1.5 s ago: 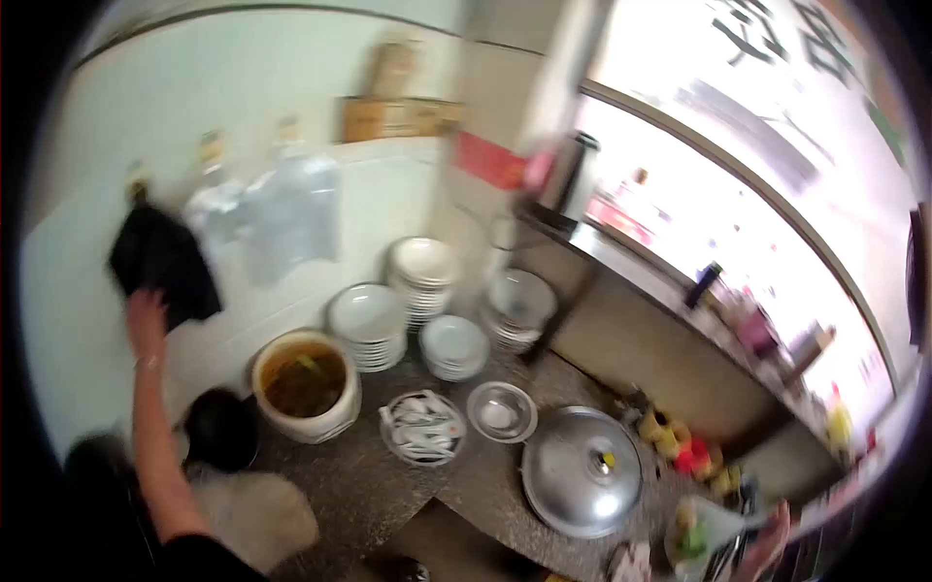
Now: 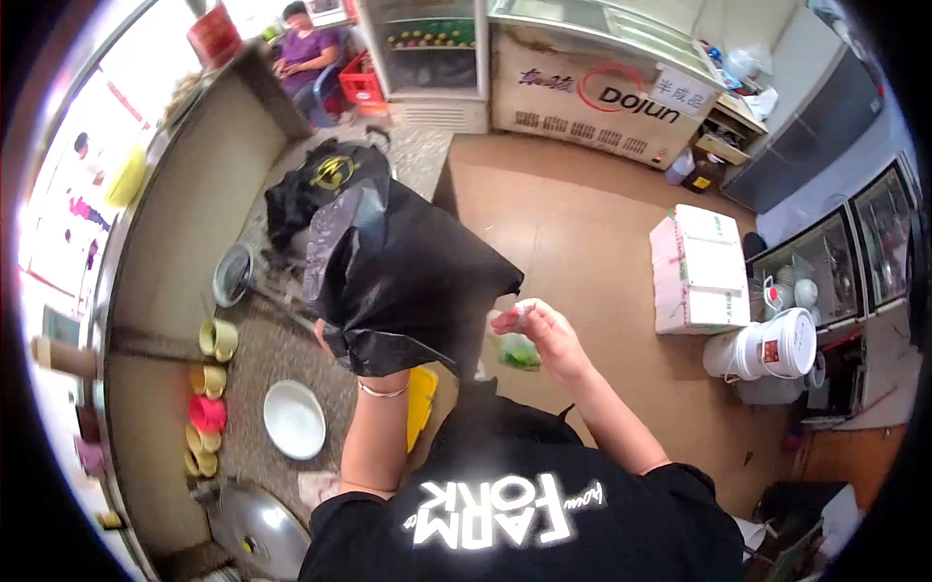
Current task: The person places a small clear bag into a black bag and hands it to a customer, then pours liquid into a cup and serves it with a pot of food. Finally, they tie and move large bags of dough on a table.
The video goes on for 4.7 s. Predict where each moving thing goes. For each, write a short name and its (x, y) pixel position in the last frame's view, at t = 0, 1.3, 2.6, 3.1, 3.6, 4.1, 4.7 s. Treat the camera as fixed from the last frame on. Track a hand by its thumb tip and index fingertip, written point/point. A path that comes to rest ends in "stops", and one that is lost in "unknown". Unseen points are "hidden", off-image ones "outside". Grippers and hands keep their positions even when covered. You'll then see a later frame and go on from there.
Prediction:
black plastic bag: (408, 276) (453, 22) (318, 28) (297, 75) (244, 91) (194, 103) (194, 119)
small clear bag of greens: (515, 343) hidden (322, 21) (265, 39) (228, 69) (195, 111) hidden
left hand: (329, 308)/(355, 261) (431, 21)/(415, 19) (323, 30)/(317, 32) (265, 40)/(264, 40) (227, 69)/(227, 71) (202, 105)/(201, 107) (203, 116)/(201, 123)
right hand: (524, 316)/(511, 314) (487, 20)/(484, 23) (319, 8)/(319, 13) (284, 73)/(287, 78) (233, 90)/(232, 95) (189, 100)/(177, 111) (184, 122)/(177, 132)

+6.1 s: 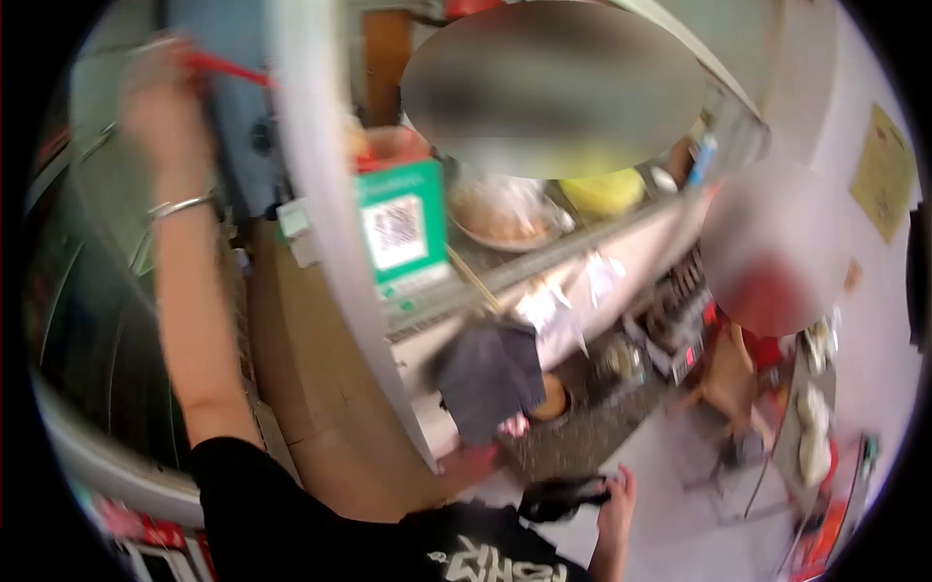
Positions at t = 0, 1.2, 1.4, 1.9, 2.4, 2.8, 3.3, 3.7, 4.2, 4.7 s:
black plastic bag: (561, 498) (758, 573) (768, 574) hidden hidden hidden hidden hidden hidden hidden
red plastic spoon: (226, 67) (719, 571) (743, 570) hidden hidden hidden hidden hidden hidden hidden
left hand: (188, 58)/(186, 50) (720, 562)/(719, 562) (741, 573)/(747, 562) unknown
right hand: (610, 481)/(620, 465) (775, 573)/(779, 565) (792, 577)/(795, 572) unknown

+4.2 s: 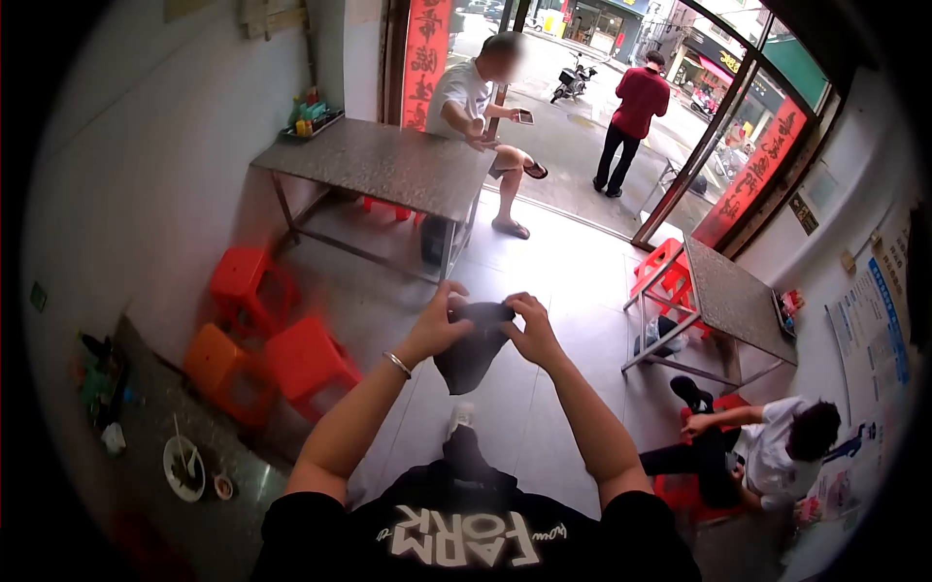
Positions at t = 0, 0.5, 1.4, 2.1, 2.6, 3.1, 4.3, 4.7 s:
black plastic bag: (472, 343) (483, 160) (507, 112) hidden hidden hidden hidden hidden
left hand: (468, 325)/(466, 295) (478, 143)/(469, 134) (488, 123)/(484, 117) (626, 410)/(634, 410) outside unknown
right hand: (504, 322)/(507, 307) (498, 144)/(499, 138) (525, 159)/(533, 154) (608, 459)/(612, 461) outside outside unknown

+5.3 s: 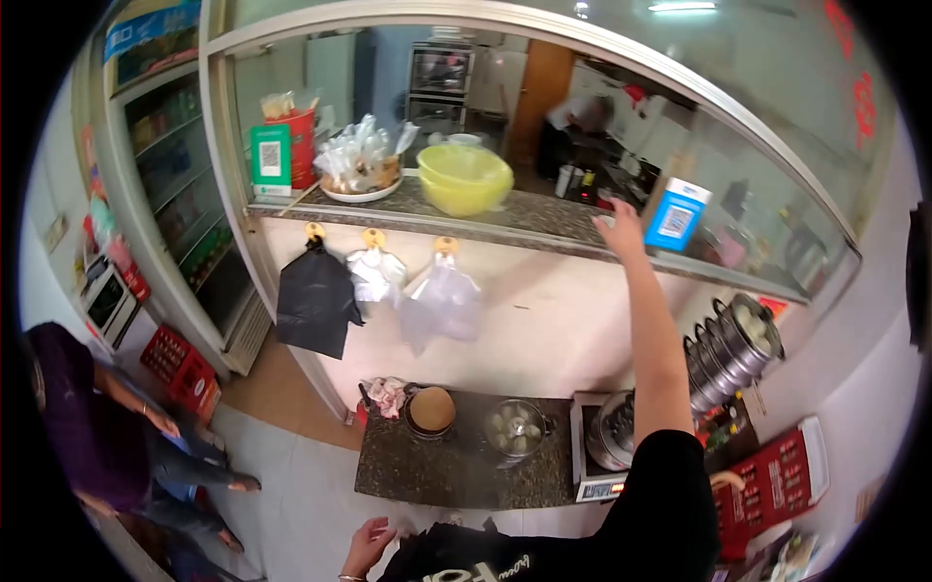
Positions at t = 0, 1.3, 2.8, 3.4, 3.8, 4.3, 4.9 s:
squeeze bottle of brown sauce: (663, 192) (663, 192) (619, 213) (625, 235) (633, 235) (633, 234) (623, 233)
left hand: (396, 532)/(388, 522) (392, 461)/(390, 451) (401, 466)/(396, 458) (412, 471)/(406, 462) (415, 470)/(408, 460) unknown
right hand: (596, 222)/(614, 202) (544, 206)/(555, 199) (627, 243)/(632, 192) (635, 247)/(620, 209) (642, 246)/(625, 207) (642, 243)/(625, 206) (634, 244)/(618, 208)

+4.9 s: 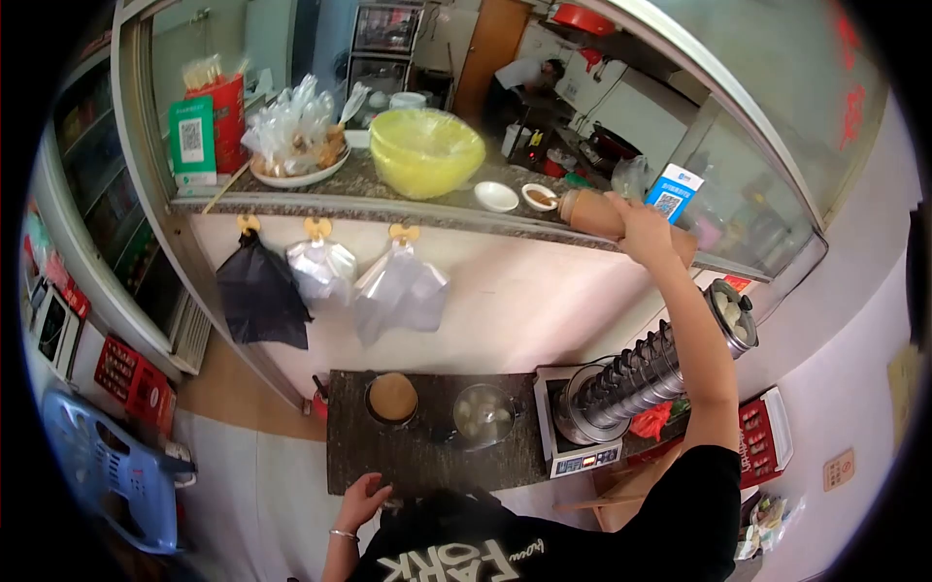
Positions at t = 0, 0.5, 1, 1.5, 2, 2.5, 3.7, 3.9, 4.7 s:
squeeze bottle of brown sauce: (615, 221) (594, 216) (613, 162) (598, 178) hidden hidden hidden hidden hidden
steamer pot with glass lid: (484, 413) (484, 413) (484, 413) (484, 413) (484, 413) (484, 411) (460, 447) (480, 421) (479, 411)
left hand: (390, 491)/(379, 479) (379, 499)/(368, 487) (376, 504)/(364, 492) (373, 505)/(363, 494) (409, 471)/(407, 470) (448, 419)/(447, 422) (427, 454)/(429, 452) (443, 428)/(443, 427) (445, 424)/(444, 421)
right hand: (627, 235)/(612, 194) (593, 237)/(608, 189) (595, 158)/(638, 138) (588, 167)/(624, 151) (534, 403)/(538, 396) (524, 400)/(524, 399) (501, 424)/(496, 426) (518, 407)/(513, 409) (518, 398)/(515, 397)

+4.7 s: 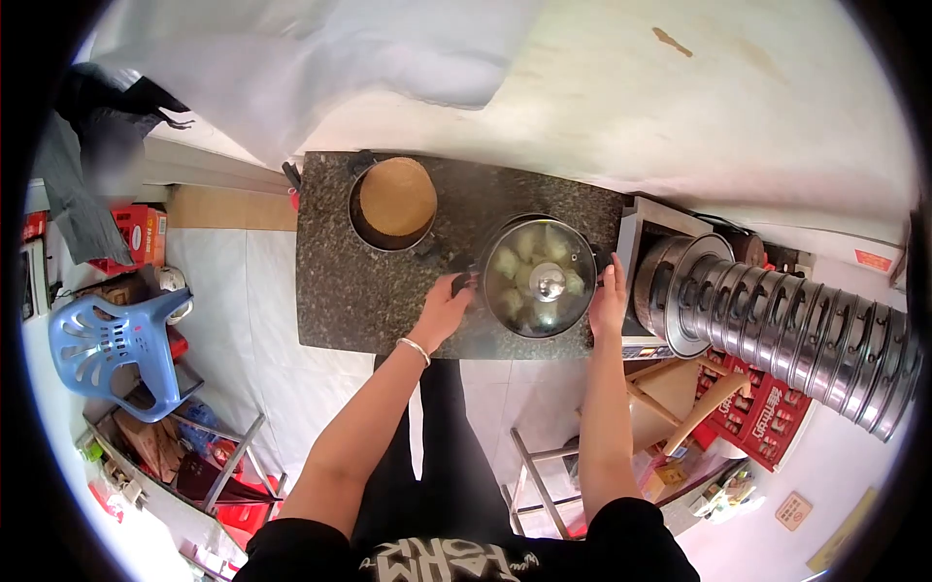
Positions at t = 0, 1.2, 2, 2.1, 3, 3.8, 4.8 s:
steamer pot with glass lid: (539, 278) (551, 278) (554, 272) (555, 275) (378, 320) (534, 284) (534, 268)
left hand: (470, 290)/(470, 278) (478, 278)/(479, 266) (485, 278)/(489, 274) (486, 283)/(489, 277) (327, 310)/(329, 310) (459, 288)/(456, 287) (374, 296)/(359, 290)
right hand: (612, 268)/(604, 259) (615, 265)/(594, 258) (612, 259)/(590, 254) (618, 262)/(595, 256) (432, 320)/(437, 318) (589, 274)/(598, 271) (600, 296)/(586, 286)

